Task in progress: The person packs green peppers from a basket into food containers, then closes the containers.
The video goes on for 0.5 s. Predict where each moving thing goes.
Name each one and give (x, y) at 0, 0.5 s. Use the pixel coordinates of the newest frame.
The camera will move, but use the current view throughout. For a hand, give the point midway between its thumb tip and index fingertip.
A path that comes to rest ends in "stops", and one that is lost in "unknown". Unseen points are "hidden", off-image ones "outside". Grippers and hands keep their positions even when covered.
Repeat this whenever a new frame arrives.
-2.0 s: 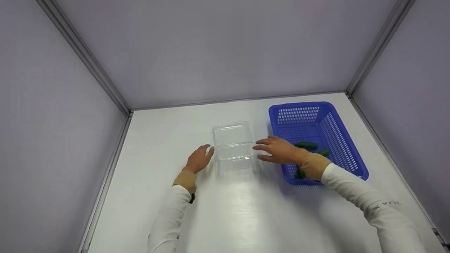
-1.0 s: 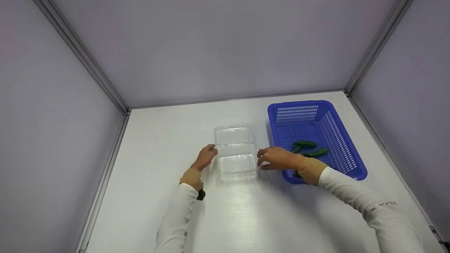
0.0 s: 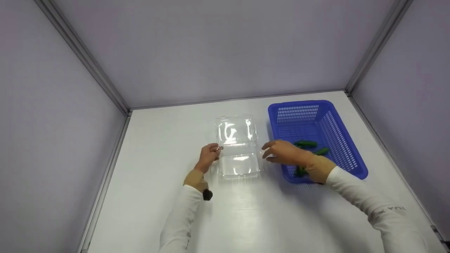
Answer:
right hand: (265, 158) (275, 145)

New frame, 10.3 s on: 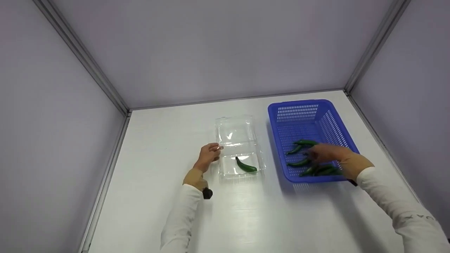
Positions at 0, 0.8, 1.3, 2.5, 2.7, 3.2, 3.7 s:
green pepper: hidden (318, 170) (317, 169) (314, 166) (312, 163) (307, 158) (296, 144)
right hand: (310, 160) (322, 164) (322, 164) (320, 162) (319, 159) (310, 152) (301, 140)

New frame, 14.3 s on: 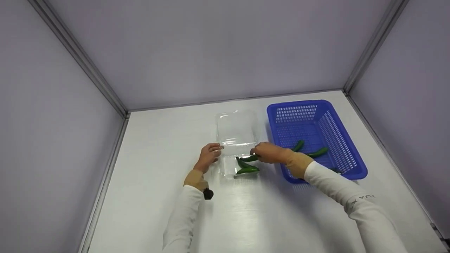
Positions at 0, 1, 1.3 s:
right hand: (256, 156) (263, 152) (270, 144)

